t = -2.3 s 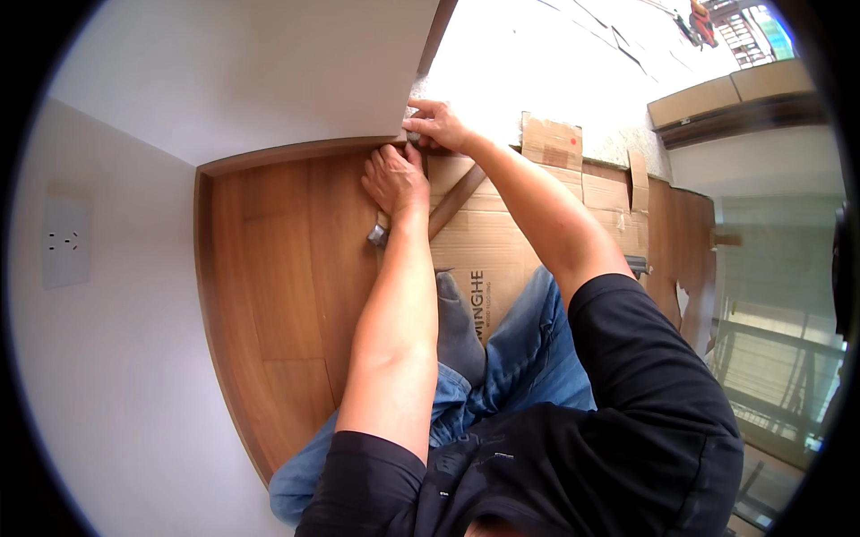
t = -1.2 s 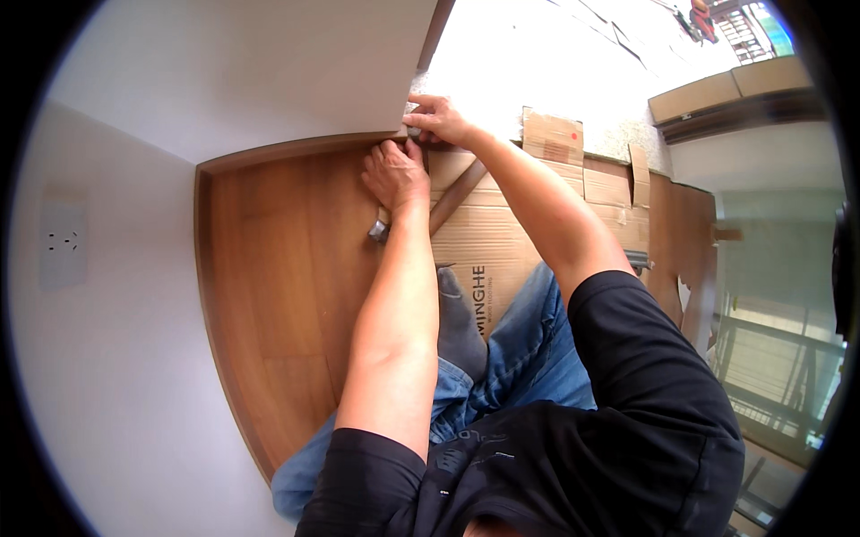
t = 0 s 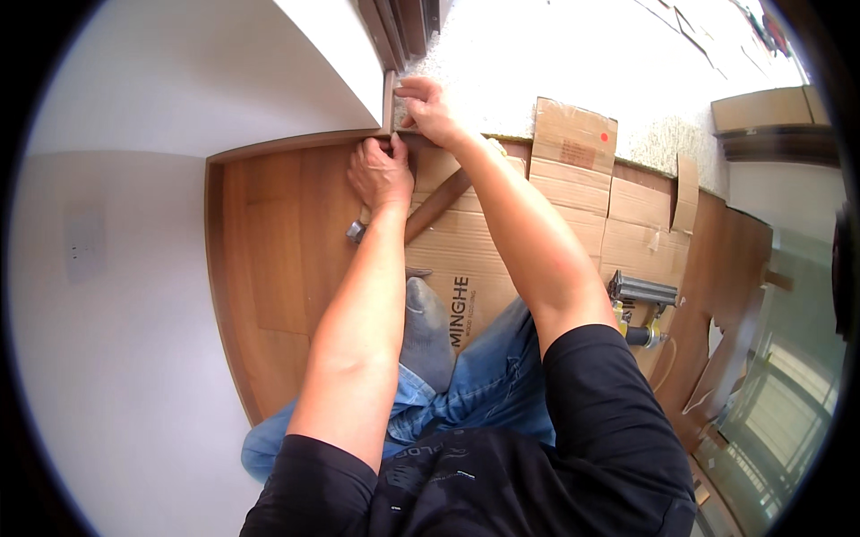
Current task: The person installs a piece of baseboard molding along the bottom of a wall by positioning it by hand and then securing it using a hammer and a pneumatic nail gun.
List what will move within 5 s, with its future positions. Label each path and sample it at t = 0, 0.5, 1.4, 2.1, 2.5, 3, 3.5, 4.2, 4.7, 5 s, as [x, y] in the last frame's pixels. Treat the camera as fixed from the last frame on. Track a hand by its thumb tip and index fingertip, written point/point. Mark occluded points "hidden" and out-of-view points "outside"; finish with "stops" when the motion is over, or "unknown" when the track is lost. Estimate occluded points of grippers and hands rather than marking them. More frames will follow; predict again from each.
right hand: [406, 101]/[402, 83] [416, 99]/[405, 80] [390, 97]/[394, 95] [383, 102]/[393, 102] [391, 103]/[401, 95] [389, 104]/[397, 102] [389, 106]/[398, 104] [390, 104]/[399, 107] [389, 98]/[398, 98] [387, 103]/[397, 96]

